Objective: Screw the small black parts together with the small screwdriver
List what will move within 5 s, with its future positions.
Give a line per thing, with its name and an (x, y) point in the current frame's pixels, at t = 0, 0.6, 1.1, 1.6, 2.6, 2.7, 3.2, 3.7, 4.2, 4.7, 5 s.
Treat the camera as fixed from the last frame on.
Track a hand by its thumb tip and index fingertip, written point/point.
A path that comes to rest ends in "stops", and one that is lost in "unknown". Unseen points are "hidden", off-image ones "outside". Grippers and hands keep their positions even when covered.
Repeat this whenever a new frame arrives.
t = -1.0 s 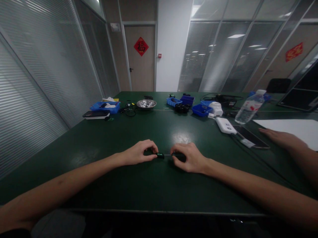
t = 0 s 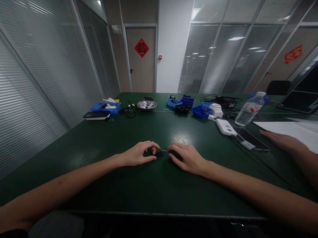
small screwdriver: (171, 153) (172, 152) (172, 150) (171, 150) (172, 150) (172, 150) (172, 150) (167, 157) stops
small black part with green circuit board: (159, 155) (159, 156) (158, 155) (157, 155) (156, 154) (154, 154) (154, 154) (154, 154) (154, 154) (151, 153) (146, 141)
left hand: (156, 159)/(161, 150) (155, 159)/(159, 156) (155, 158)/(158, 153) (154, 156)/(159, 149) (153, 153)/(158, 150) (150, 152)/(161, 147) (149, 146)/(157, 144) (151, 144)/(151, 145) (152, 148)/(154, 147) (153, 155)/(156, 154) (145, 144)/(150, 143)
right hand: (172, 156)/(168, 152) (172, 154)/(169, 151) (172, 151)/(169, 148) (171, 152)/(168, 149) (171, 152)/(168, 149) (171, 153)/(168, 149) (171, 152)/(169, 148) (168, 161)/(164, 157) stops

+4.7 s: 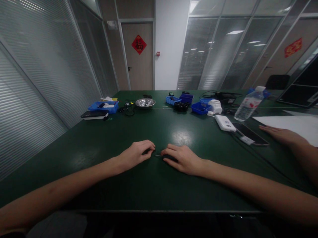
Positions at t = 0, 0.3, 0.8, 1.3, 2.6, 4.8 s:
small black part with green circuit board: (150, 152) (145, 140) (144, 139) (145, 138) (89, 127) hidden
left hand: (152, 153)/(155, 152) (144, 143)/(149, 142) (143, 135)/(146, 132) (146, 138)/(147, 136) (89, 127)/(86, 126) (92, 128)/(89, 129)
right hand: (166, 161)/(162, 156) (166, 161)/(162, 156) (167, 161)/(162, 157) (167, 160)/(162, 156) (166, 160)/(163, 156) (261, 138)/(240, 140)

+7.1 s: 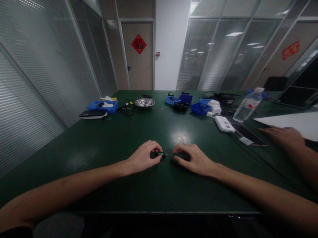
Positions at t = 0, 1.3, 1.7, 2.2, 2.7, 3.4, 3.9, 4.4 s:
small screwdriver: (177, 155) (172, 162) (171, 165) (173, 155) (186, 136) (185, 137) stops
small black part with green circuit board: (161, 155) (163, 161) (162, 162) (163, 159) (164, 159) (155, 138) (92, 128) (86, 127)
left hand: (162, 157)/(162, 154) (164, 162)/(165, 161) (163, 164)/(164, 164) (164, 164)/(169, 153) (164, 162)/(167, 155) (151, 141)/(154, 139) (92, 129)/(93, 127) (87, 129)/(90, 125)
right hand: (176, 159)/(174, 155) (172, 167)/(169, 162) (173, 169)/(167, 165) (172, 160)/(168, 156) (183, 137)/(182, 136) (183, 138)/(181, 137) (181, 139)/(179, 138) (180, 140)/(179, 139)

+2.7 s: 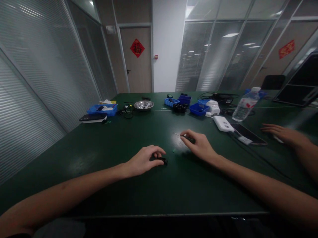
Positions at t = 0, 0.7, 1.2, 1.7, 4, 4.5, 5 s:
small screwdriver: (185, 137) (184, 138) (183, 139) (183, 140) (181, 141) stops
small black part with green circuit board: (162, 161) (153, 140) (91, 132) (86, 131) stops
left hand: (164, 164)/(166, 157) (150, 144)/(153, 142) (92, 133)/(93, 131) (87, 134)/(90, 129) unknown
right hand: (182, 138)/(181, 137) (182, 139)/(180, 138) (180, 140)/(178, 140) (179, 141)/(178, 140) (178, 143)/(177, 142) stops

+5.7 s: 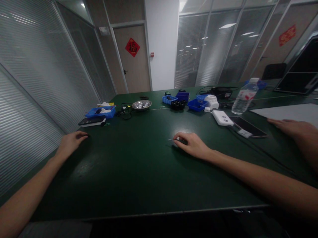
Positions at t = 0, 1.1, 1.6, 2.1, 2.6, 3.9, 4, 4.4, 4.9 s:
small screwdriver: (177, 140) (174, 151) (173, 154) (173, 154) (171, 157) (168, 161) (168, 159) (171, 156) (171, 154)
small black part with green circuit board: (85, 136) (160, 155) (160, 155) (159, 155) (160, 157) stops
left hand: (92, 135)/(88, 135) (160, 159)/(163, 153) (160, 159)/(161, 155) (160, 159)/(161, 156) (161, 160)/(162, 157) (163, 169)/(165, 155) (163, 169)/(166, 154) (163, 168)/(167, 151) (161, 163)/(159, 160)
right hand: (176, 143)/(174, 141) (173, 154)/(170, 151) (173, 158)/(170, 155) (173, 158)/(169, 154) (171, 161)/(167, 157) (170, 162)/(164, 155) (170, 161)/(164, 155) (172, 158)/(167, 153) (172, 157)/(169, 153)

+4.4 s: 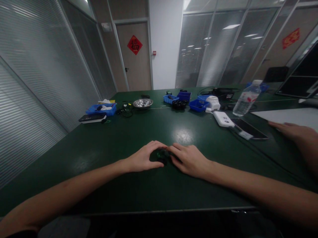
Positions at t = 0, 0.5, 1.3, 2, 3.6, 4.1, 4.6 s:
small black part with green circuit board: (162, 158) (161, 157) (130, 135) (78, 131) (81, 132) stops
left hand: (164, 167)/(169, 149) (162, 162)/(160, 158) (128, 139)/(132, 135) (78, 133)/(80, 130) (86, 129)/(82, 131) unknown

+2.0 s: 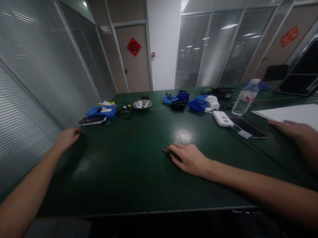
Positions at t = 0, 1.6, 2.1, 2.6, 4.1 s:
small black part with green circuit board: (79, 133) (82, 134) (82, 135) (81, 136) (158, 154)
left hand: (79, 135)/(81, 131) (86, 131)/(83, 133) unknown

